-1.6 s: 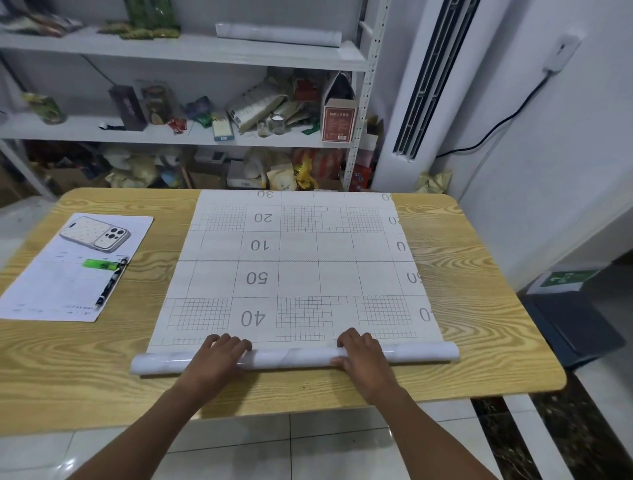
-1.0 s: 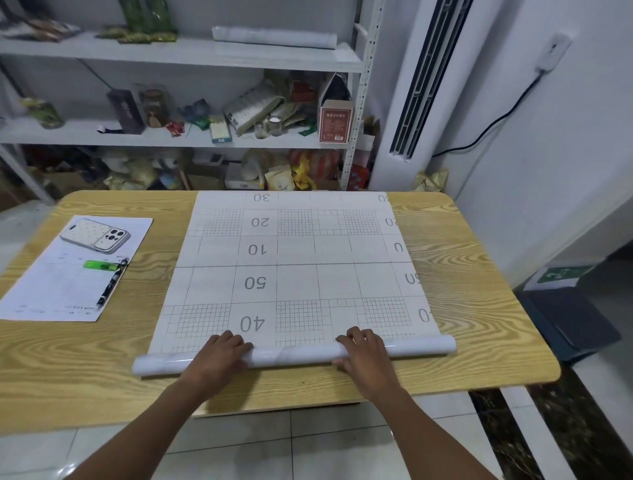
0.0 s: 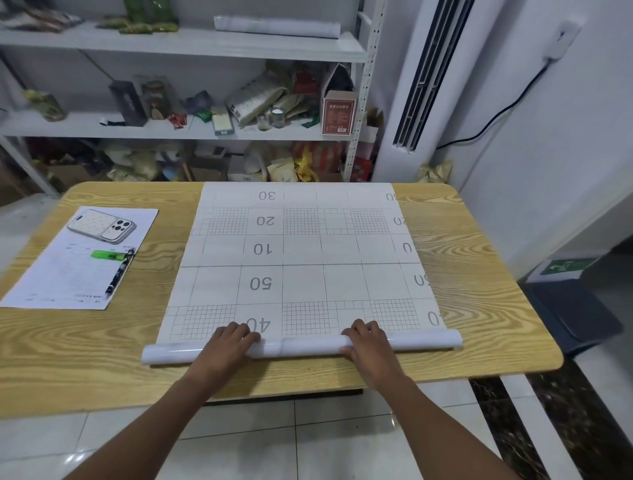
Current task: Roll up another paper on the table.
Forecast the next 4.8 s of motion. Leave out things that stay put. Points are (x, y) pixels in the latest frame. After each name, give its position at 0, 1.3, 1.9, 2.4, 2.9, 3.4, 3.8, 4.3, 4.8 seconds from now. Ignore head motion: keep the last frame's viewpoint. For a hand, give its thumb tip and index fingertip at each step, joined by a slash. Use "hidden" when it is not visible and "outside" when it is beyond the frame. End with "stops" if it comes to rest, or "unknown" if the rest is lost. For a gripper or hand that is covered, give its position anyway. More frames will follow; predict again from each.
left hand: (238, 374)/(255, 343) (245, 382)/(256, 348) (249, 369)/(255, 353) (248, 352)/(261, 332) (235, 397)/(247, 360) (230, 385)/(247, 358) (235, 352)/(255, 333) (244, 339)/(257, 319) (265, 367)/(261, 334)
right hand: (340, 342)/(341, 328) (339, 344)/(345, 332) (342, 346)/(346, 334) (341, 376)/(349, 349) (346, 383)/(351, 359) (345, 347)/(343, 329) (341, 354)/(349, 342) (343, 348)/(347, 323) (352, 351)/(350, 339)

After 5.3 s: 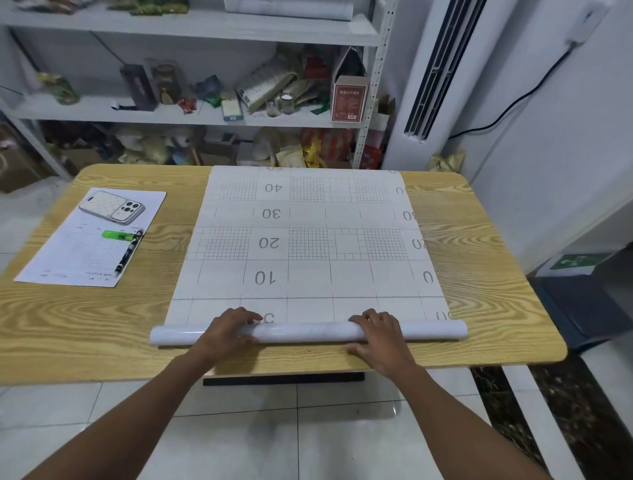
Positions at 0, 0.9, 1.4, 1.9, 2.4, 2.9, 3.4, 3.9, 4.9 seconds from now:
left hand: (254, 335)/(260, 318) (259, 352)/(261, 310) (242, 353)/(256, 327) (246, 340)/(252, 327) (254, 335)/(257, 310) (249, 343)/(258, 315) (252, 333)/(257, 317) (243, 350)/(249, 330) (249, 351)/(256, 323)
right hand: (344, 342)/(351, 318) (349, 332)/(352, 314) (352, 330)/(355, 321) (341, 348)/(346, 320) (345, 338)/(351, 320) (348, 330)/(349, 318) (341, 339)/(352, 323) (344, 345)/(353, 322) (349, 331)/(351, 321)

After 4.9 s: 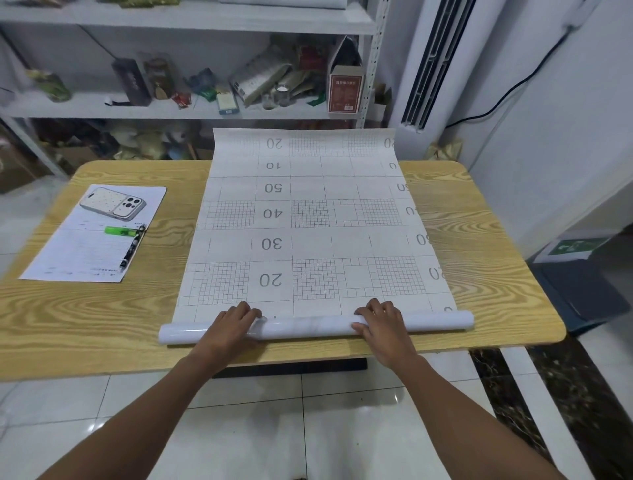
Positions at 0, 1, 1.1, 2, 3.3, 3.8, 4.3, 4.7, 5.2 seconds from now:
left hand: (256, 341)/(262, 313) (249, 336)/(254, 313) (251, 329)/(256, 306) (240, 349)/(249, 324) (242, 356)/(255, 321) (238, 343)/(251, 320) (240, 337)/(252, 312) (235, 351)/(253, 313) (231, 345)/(248, 320)
right hand: (354, 318)/(356, 308) (345, 328)/(354, 310) (345, 326)/(353, 309) (346, 319)/(353, 308) (345, 317)/(354, 309) (342, 329)/(354, 311) (344, 323)/(350, 306) stops

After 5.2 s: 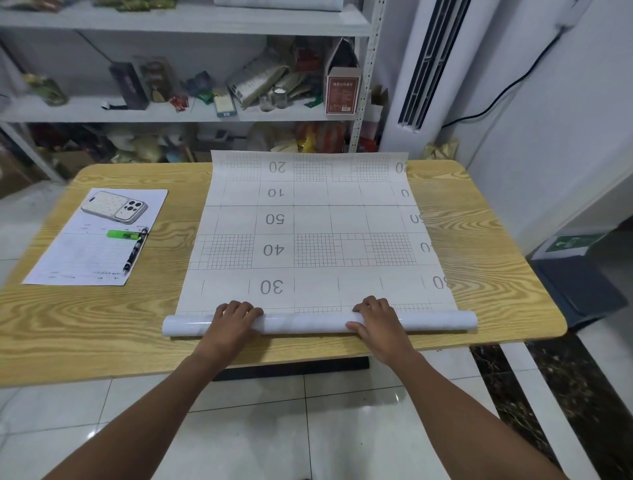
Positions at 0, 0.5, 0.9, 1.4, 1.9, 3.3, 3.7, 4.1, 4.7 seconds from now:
left hand: (238, 346)/(253, 321) (244, 341)/(257, 318) (250, 332)/(260, 306) (245, 339)/(258, 313) (252, 316)/(260, 300) (241, 346)/(252, 318) (249, 326)/(254, 309) (245, 326)/(255, 303) (250, 331)/(260, 304)
right hand: (348, 319)/(354, 305) (348, 333)/(356, 305) (349, 328)/(357, 306) (350, 319)/(355, 301) (345, 323)/(357, 305) (346, 330)/(358, 304) (345, 331)/(358, 306) (348, 317)/(355, 299) (348, 311)/(355, 291)

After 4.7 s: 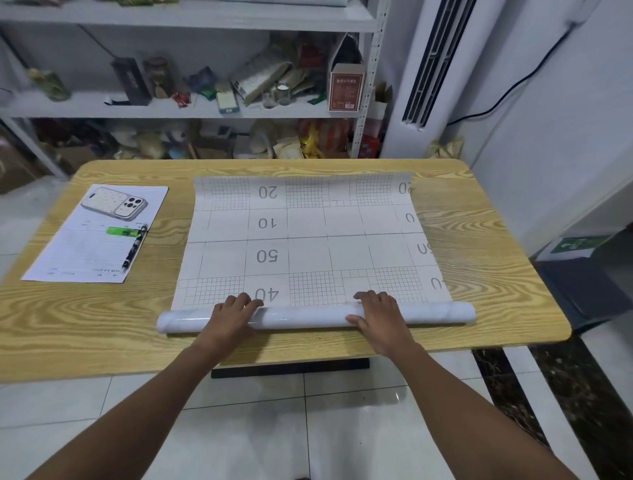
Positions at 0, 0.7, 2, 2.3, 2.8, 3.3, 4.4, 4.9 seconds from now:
left hand: (248, 331)/(258, 303) (240, 327)/(252, 309) (243, 335)/(252, 311) (243, 329)/(255, 302) (243, 323)/(253, 300) (236, 336)/(253, 303) (239, 326)/(257, 303) (242, 335)/(253, 304)
right hand: (348, 312)/(355, 292) (347, 324)/(356, 295) (349, 331)/(361, 305) (351, 324)/(360, 301) (351, 325)/(360, 306) (356, 318)/(359, 305) (352, 334)/(363, 310) (353, 323)/(360, 304)

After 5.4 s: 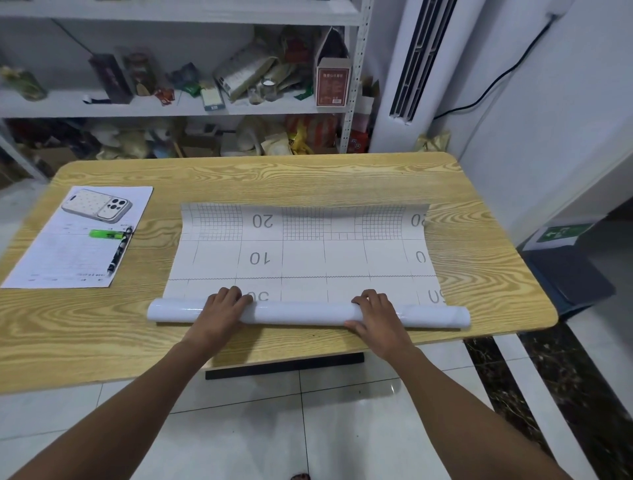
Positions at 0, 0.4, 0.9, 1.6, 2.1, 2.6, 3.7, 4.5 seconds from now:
left hand: (234, 332)/(247, 303) (230, 325)/(248, 297) (229, 317)/(245, 299) (230, 325)/(250, 300) (231, 326)/(247, 301) (230, 315)/(251, 292) (245, 319)/(251, 306) (234, 338)/(249, 303)
right hand: (345, 318)/(354, 297) (343, 326)/(352, 294) (347, 324)/(356, 300) (352, 311)/(355, 292) (345, 330)/(358, 306) (350, 316)/(357, 299) (349, 334)/(359, 307) (351, 319)/(356, 303)

